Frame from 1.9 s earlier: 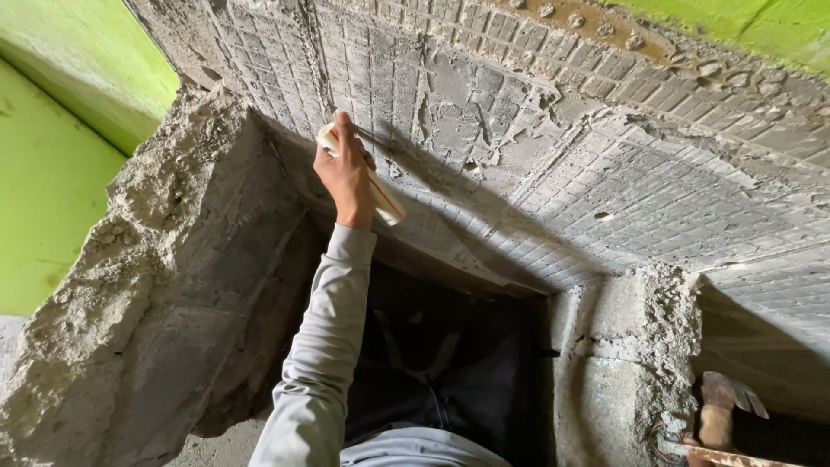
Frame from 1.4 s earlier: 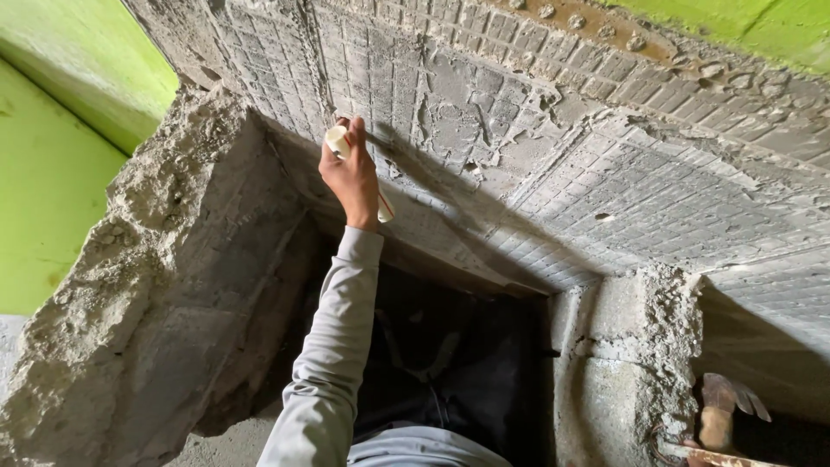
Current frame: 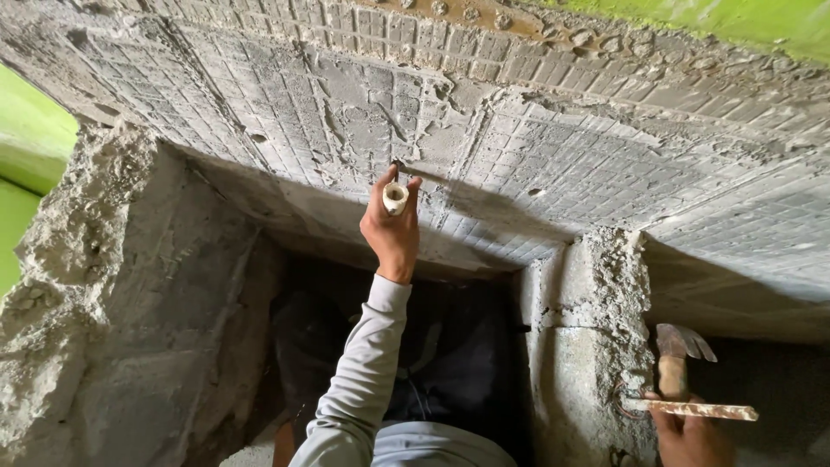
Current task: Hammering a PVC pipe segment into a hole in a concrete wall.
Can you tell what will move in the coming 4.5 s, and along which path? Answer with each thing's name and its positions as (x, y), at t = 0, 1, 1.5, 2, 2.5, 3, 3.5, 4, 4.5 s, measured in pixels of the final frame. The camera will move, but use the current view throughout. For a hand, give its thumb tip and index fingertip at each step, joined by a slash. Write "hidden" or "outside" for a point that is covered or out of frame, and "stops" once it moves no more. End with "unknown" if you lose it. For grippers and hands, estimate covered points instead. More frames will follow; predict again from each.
white PVC pipe segment with a nail through it: (396, 200) (492, 252) (519, 248) (523, 236) (533, 236) (553, 265) (581, 249) (601, 245) (606, 257)
claw hammer with wooden handle: (673, 376) (675, 386) (657, 378) (657, 383) (662, 385) (675, 387) (662, 378) stops
left hand: (419, 184)/(393, 167) (519, 241)/(503, 225) (550, 236)/(529, 218) (550, 220)/(528, 209) (558, 220)/(536, 209) (581, 252)/(564, 238) (624, 257)/(653, 230) (666, 243)/(667, 225) (663, 244)/(673, 224)
right hand: (652, 404)/(670, 416) (653, 418)/(671, 426) (637, 410)/(656, 418) (638, 415)/(649, 416) (644, 413)/(659, 421) (658, 415)/(676, 409) (648, 413)/(666, 414) stops

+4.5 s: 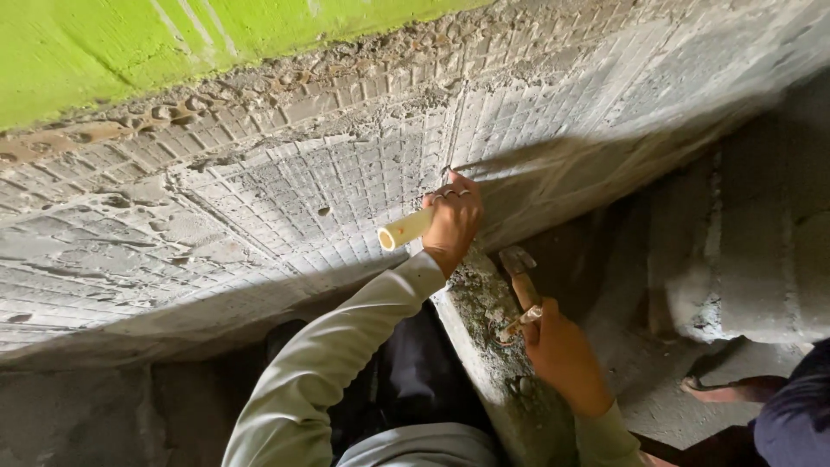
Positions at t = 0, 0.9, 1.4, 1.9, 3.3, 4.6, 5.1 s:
white PVC pipe segment with a nail through it: (418, 224) (421, 234) (419, 233) (343, 292) (449, 217) (445, 206) (443, 210)
claw hammer with wooden handle: (524, 288) (521, 298) (523, 296) (504, 287) (601, 344) (508, 242) (503, 243)
left hand: (453, 187)/(449, 167) (453, 236)/(442, 202) (434, 248)/(419, 229) (346, 295)/(344, 282) (457, 232)/(444, 199) (450, 223)/(436, 192) (448, 226)/(434, 194)
right hand: (531, 329)/(543, 317) (523, 330)/(541, 320) (526, 322)/(538, 324) (507, 308)/(521, 308) (560, 320)/(576, 325) (490, 237)/(497, 229) (478, 231)/(487, 224)

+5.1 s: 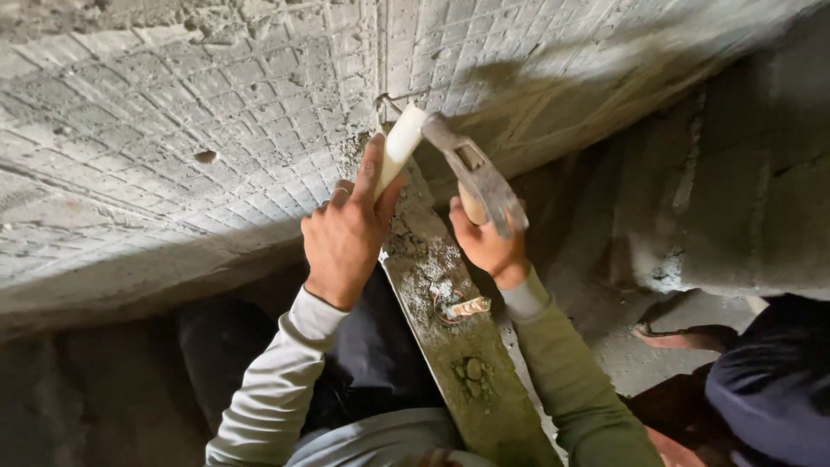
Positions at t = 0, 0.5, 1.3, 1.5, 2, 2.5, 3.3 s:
white PVC pipe segment with a nail through it: (393, 156) (385, 147) (377, 161) (376, 161) (377, 160) (377, 161) (374, 166)
claw hammer with wooden handle: (476, 201) (485, 220) (492, 191) (484, 183) (491, 188) (498, 189) (480, 197)
left hand: (401, 179)/(379, 133) (388, 173)/(372, 126) (385, 190)/(361, 189) (384, 190)/(357, 188) (380, 190)/(352, 185) stops
right hand: (442, 185)/(455, 176) (462, 217)/(458, 219) (485, 192)/(476, 195) (487, 191)/(480, 192) (482, 203)/(488, 214) (485, 210)/(492, 178) (472, 203)/(476, 225)

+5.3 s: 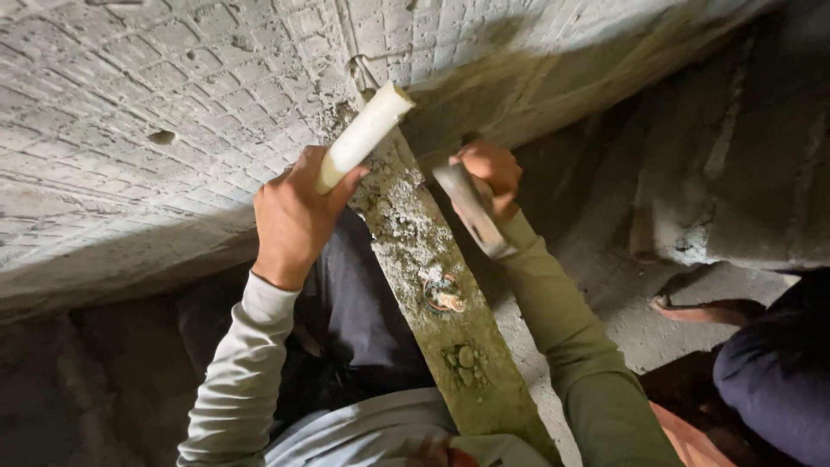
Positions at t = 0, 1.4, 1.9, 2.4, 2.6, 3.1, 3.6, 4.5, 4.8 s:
white PVC pipe segment with a nail through it: (359, 139) (350, 128) (358, 134) (357, 141) (358, 144) (384, 159) (356, 140) (373, 132) (371, 129)
claw hammer with wooden handle: (475, 201) (469, 174) (521, 190) (490, 237) (464, 194) (531, 207) (469, 212) (487, 195) (481, 176)
left hand: (364, 172)/(334, 166) (366, 158)/(340, 170) (372, 174)/(347, 180) (367, 176)/(344, 190) (368, 171)/(345, 196) (377, 192)/(344, 191) (364, 169)/(335, 185) (373, 161)/(354, 180) (375, 159)/(355, 174)
right hand: (453, 164)/(440, 172) (475, 167)/(440, 129) (483, 185)/(491, 193) (459, 188)/(465, 204) (448, 168)/(453, 173) (490, 180)/(504, 193) (450, 176)/(468, 211) (458, 171)/(463, 175) (482, 186)/(476, 164)

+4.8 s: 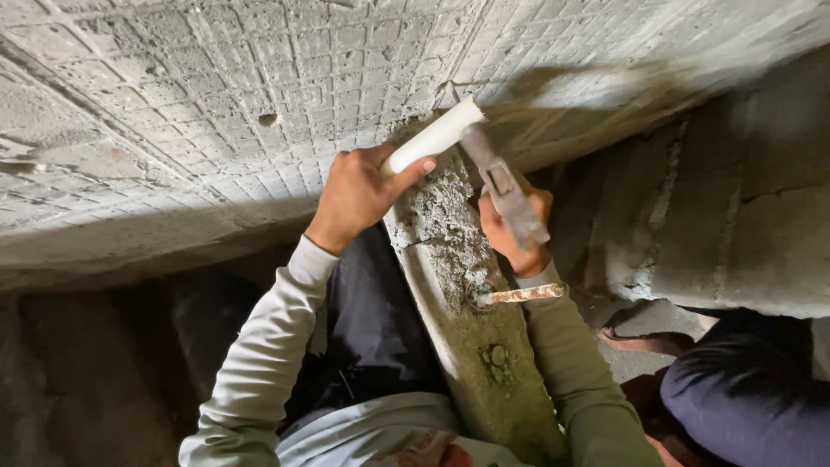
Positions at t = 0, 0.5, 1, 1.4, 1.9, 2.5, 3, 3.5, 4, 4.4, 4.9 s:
white PVC pipe segment with a nail through it: (429, 141) (427, 134) (434, 127) (431, 132) (427, 130) (446, 145) (443, 142) (439, 131) (443, 129) (428, 117) (421, 132)
claw hammer with wooden handle: (506, 195) (504, 189) (541, 212) (535, 213) (535, 201) (558, 276) (567, 274) (593, 229) (527, 180) (541, 178) (567, 201)
left hand: (432, 166)/(404, 179) (435, 163)/(402, 179) (434, 155)/(395, 166) (427, 156)/(388, 167) (428, 155)/(387, 160) (449, 164)/(388, 172) (443, 175)/(394, 181) (440, 166)/(407, 182) (450, 162)/(413, 179) (429, 148)/(388, 159) (419, 156)/(377, 157)
right hand: (507, 203)/(501, 185) (481, 183)/(485, 189) (521, 166)/(519, 171) (505, 193)/(512, 185) (501, 175)/(506, 200) (546, 287)/(563, 265) (546, 283)/(556, 285) (555, 224)/(564, 220) (480, 166)/(498, 144) (504, 176)/(523, 163) (532, 201)/(540, 210)

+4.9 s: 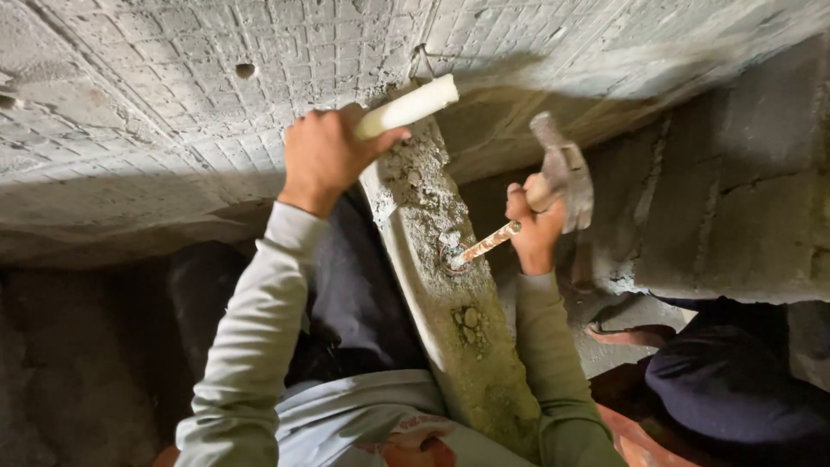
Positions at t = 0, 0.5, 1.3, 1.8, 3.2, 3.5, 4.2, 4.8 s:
white PVC pipe segment with a nail through it: (402, 110) (398, 122) (402, 115) (406, 119) (385, 142) (389, 138) (394, 126) (394, 121)
claw hammer with wooden handle: (546, 185) (477, 214) (469, 185) (498, 165) (497, 188) (489, 196) (464, 169) (482, 175)
left hand: (399, 133)/(360, 135) (390, 144)/(357, 139) (403, 147)/(369, 157) (412, 152)/(377, 159) (390, 169)/(357, 178) (395, 169)/(356, 165) (405, 155)/(371, 169) (404, 146)/(374, 172)
right hand: (512, 185)/(520, 194) (463, 190)/(469, 194) (468, 180)/(471, 176) (491, 185)/(489, 168) (515, 193)/(475, 184) (494, 202)/(462, 209) (475, 179)/(451, 163) (500, 190)/(454, 176)

